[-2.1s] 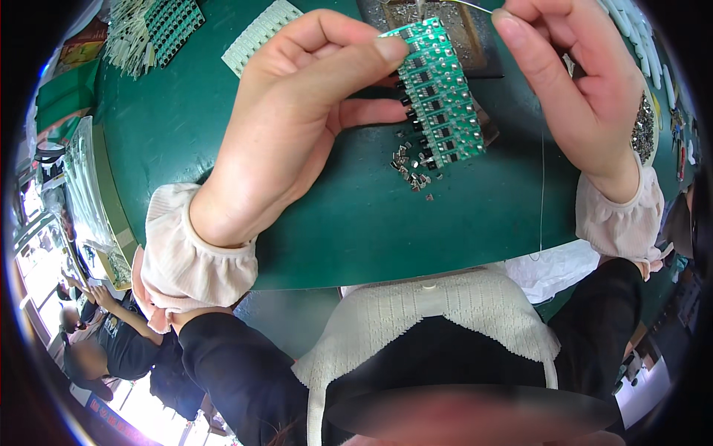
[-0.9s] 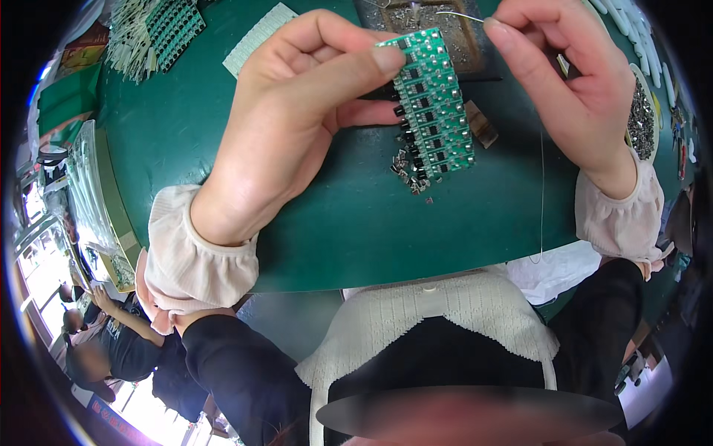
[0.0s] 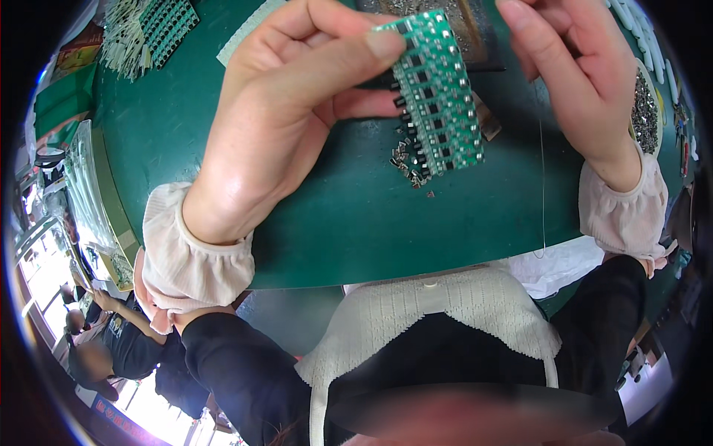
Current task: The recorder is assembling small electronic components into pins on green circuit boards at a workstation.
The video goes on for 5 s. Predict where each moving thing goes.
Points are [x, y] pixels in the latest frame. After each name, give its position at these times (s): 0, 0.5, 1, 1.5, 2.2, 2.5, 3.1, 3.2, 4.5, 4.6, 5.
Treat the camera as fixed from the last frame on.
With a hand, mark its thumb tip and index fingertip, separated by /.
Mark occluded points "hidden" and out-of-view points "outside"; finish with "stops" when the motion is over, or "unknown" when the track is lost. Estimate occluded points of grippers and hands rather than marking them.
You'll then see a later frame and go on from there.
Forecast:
green circuit board panel with pale back: [437, 95] [459, 119] [179, 109] hidden hidden hidden hidden hidden hidden hidden hidden
thin silver solder wire: [541, 139] [530, 136] [512, 117] [541, 119] [626, 160] [630, 165] [625, 151] [626, 147] [547, 199] [545, 198] [542, 189]
small tan jig block: [487, 119] [487, 119] [487, 119] [487, 119] [487, 119] [470, 89] hidden hidden [401, 131] [406, 128] [422, 116]
left hand: [353, 35]/[363, 38] [407, 146]/[435, 164] [185, 149]/[179, 160] [118, 260]/[109, 259] [344, 174]/[362, 141] [445, 149]/[473, 119] [417, 161]/[434, 138] [386, 156]/[400, 129] [401, 138]/[414, 108] [409, 142]/[414, 110] [411, 118]/[426, 103]
right hand: [504, 12]/[513, 10] [489, 22]/[496, 21] [483, 34]/[477, 27] [522, 37]/[519, 31] [631, 81]/[635, 72] [631, 65]/[634, 58] [591, 39]/[591, 21] [592, 38]/[592, 20] [471, 136]/[461, 123] [474, 131]/[463, 120] [463, 103]/[453, 89]

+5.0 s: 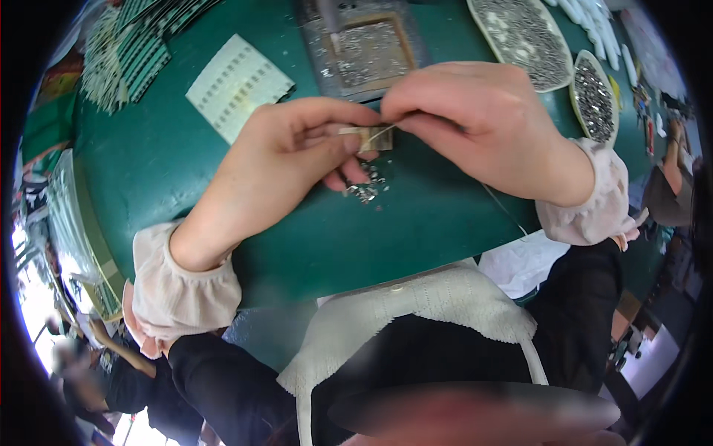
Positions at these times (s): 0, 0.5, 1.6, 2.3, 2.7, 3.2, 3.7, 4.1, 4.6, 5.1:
green circuit board panel with pale back: [237, 86] [237, 86] [237, 86] [237, 86] [237, 86] [237, 86] [237, 86] [237, 86] [237, 86] [248, 65]
thin silver solder wire: [490, 193] [505, 208] [503, 209] [501, 212] [495, 209] [489, 206] [495, 201] [489, 215] [489, 203] [490, 205]
small tan jig block: [373, 138] [390, 141] [374, 141] [378, 151] [368, 147] [384, 140] [385, 134] [364, 153] [372, 149] [370, 156]
left hand: [366, 140]/[381, 125] [382, 140]/[391, 126] [137, 365]/[127, 364] [174, 396]/[138, 379] [144, 317]/[133, 310] [167, 330]/[173, 343] [218, 360]/[215, 365] [164, 408]/[173, 413] [227, 72]/[184, 16] [294, 98]/[267, 65]
right hand: [412, 123]/[400, 112] [413, 148]/[412, 133] [396, 150]/[386, 127] [396, 159]/[386, 136] [386, 156]/[378, 131] [393, 154]/[381, 135] [401, 138]/[390, 117] [385, 160]/[374, 138] [392, 155]/[383, 132] [391, 158]/[381, 136]

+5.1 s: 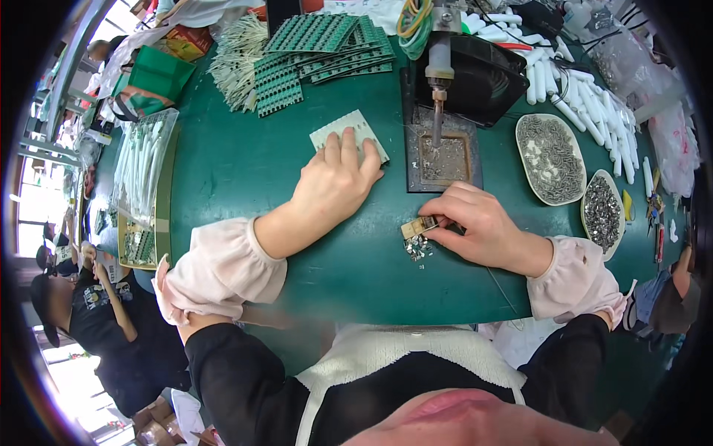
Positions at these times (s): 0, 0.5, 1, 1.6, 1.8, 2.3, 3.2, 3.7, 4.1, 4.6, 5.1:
green circuit board panel with pale back: [351, 136] [349, 134] [391, 146] [417, 149] [421, 156] [419, 149] [418, 132] [421, 132] [422, 138] [417, 139] [414, 148]
thin silver solder wire: [492, 277] [491, 274] [497, 256] [502, 251] [501, 253] [499, 254] [495, 235] [491, 237] [490, 227] [486, 283] [478, 273]
small tan jig block: [418, 227] [417, 223] [432, 195] [444, 182] [444, 186] [431, 192] [427, 164] [426, 161] [425, 168] [419, 167] [420, 181]
left hand: [374, 172]/[365, 142] [377, 163]/[360, 146] [402, 125]/[402, 139] [425, 168]/[425, 154] [424, 177]/[427, 164] [424, 174]/[425, 161] [422, 147]/[420, 123] [421, 145]/[417, 119] [421, 152]/[420, 126] [414, 150]/[414, 131] [416, 168]/[416, 150]
right hand: [431, 232]/[429, 215] [430, 229]/[428, 211] [447, 206]/[447, 185] [452, 195]/[453, 172] [448, 199]/[446, 173] [447, 203]/[446, 174] [475, 163]/[477, 157] [472, 166]/[473, 158] [479, 162]/[485, 157] [445, 249]/[441, 234] [449, 240]/[443, 229]

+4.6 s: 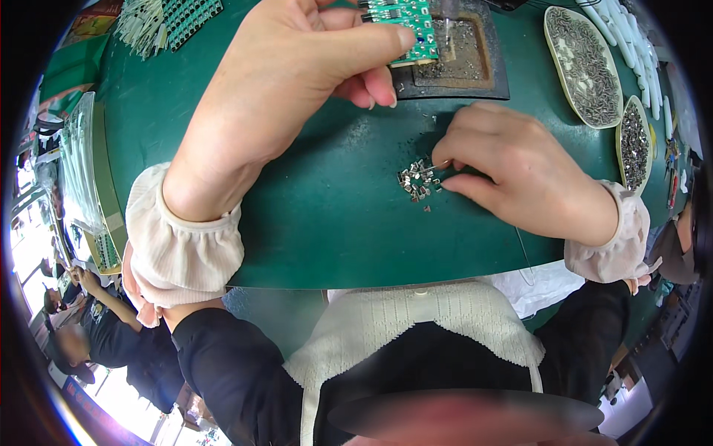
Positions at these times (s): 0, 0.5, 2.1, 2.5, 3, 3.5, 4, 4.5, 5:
green circuit board panel with pale back: [405, 18] [400, 34] [400, 37] [412, 49] [421, 64] [423, 62] [420, 54] [414, 40] [424, 28]
thin silver solder wire: [519, 236] [510, 225] [522, 231] [512, 185] [522, 194] [528, 197] [530, 190] [529, 181] [534, 165]
small tan jig block: [414, 62] [417, 85] [435, 80] [436, 111] [447, 120] [459, 109] [463, 99] [464, 81] [469, 52]
left hand: [404, 34]/[399, 6] [409, 64]/[403, 38] [399, 71]/[398, 42] [418, 94]/[423, 57] [426, 102]/[431, 74] [432, 107]/[437, 67] [429, 90]/[430, 51] [435, 60]/[464, 0] [423, 40]/[415, 6]
right hand: [459, 183]/[453, 162] [466, 173]/[457, 157] [465, 161]/[462, 146] [479, 116]/[467, 99] [473, 121]/[464, 97] [476, 119]/[463, 86] [481, 112]/[466, 75] [476, 98]/[469, 58] [473, 70]/[472, 33]

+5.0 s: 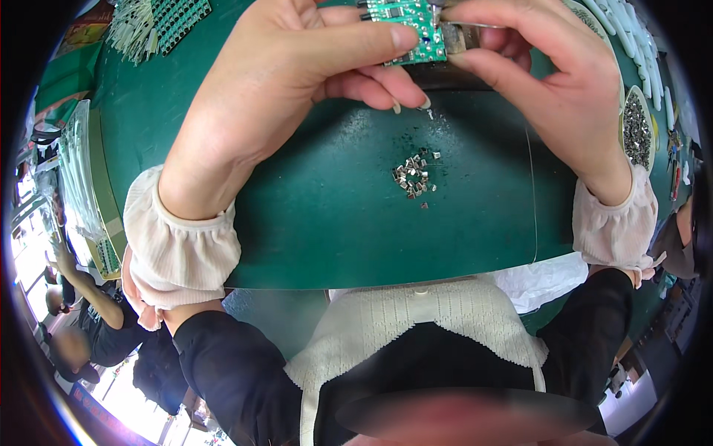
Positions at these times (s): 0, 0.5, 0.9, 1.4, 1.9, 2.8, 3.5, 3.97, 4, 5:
green circuit board panel with pale back: [410, 18] [416, 19] [421, 19] [405, 16] [417, 19] [371, 14] [352, 31] [349, 37] [348, 36] [350, 45]
thin silver solder wire: [531, 156] [533, 156] [533, 155] [519, 159] [515, 159] [520, 228] [491, 202] [468, 191] [467, 192] [469, 202]
small tan jig block: [459, 40] [455, 22] [464, 22] [450, 25] [450, 19] hidden hidden hidden hidden [377, 75]
right hand: [464, 59]/[460, 20] [454, 49]/[462, 3] [455, 57]/[463, 12] [475, 61]/[494, 57] [471, 54]/[490, 53] [457, 151]/[460, 128] [414, 146]/[419, 137] [406, 150]/[407, 144] [405, 150]/[408, 143] [411, 160]/[413, 158]

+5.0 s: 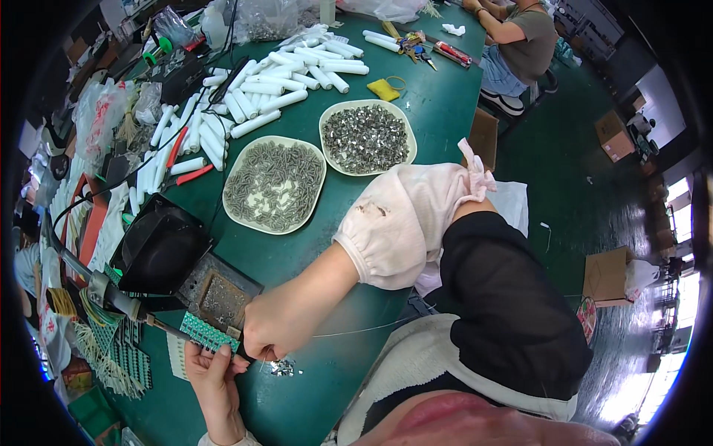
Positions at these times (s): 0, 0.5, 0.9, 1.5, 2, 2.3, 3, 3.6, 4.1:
thin silver solder wire: [332, 334] [337, 334] [340, 336] [333, 337] [305, 332] [286, 328] [301, 326] [285, 327] [271, 336]
small tan jig block: [233, 332] [236, 331] [237, 333] [238, 332] [240, 330] [241, 329] [246, 324] hidden hidden
left hand: [224, 343]/[210, 327] [227, 343]/[214, 327] [227, 343]/[214, 329] [223, 345]/[212, 324] [232, 344]/[220, 321] [230, 340]/[224, 317] [232, 343]/[225, 320] [212, 334]/[197, 310] [202, 337]/[180, 310]
right hand: [280, 355]/[280, 353] [275, 354]/[276, 351] [277, 357]/[278, 354] [258, 356]/[258, 353] [251, 334]/[244, 330] [248, 322]/[238, 319] [258, 316]/[233, 318] [229, 313]/[231, 305] [223, 321]/[222, 313]

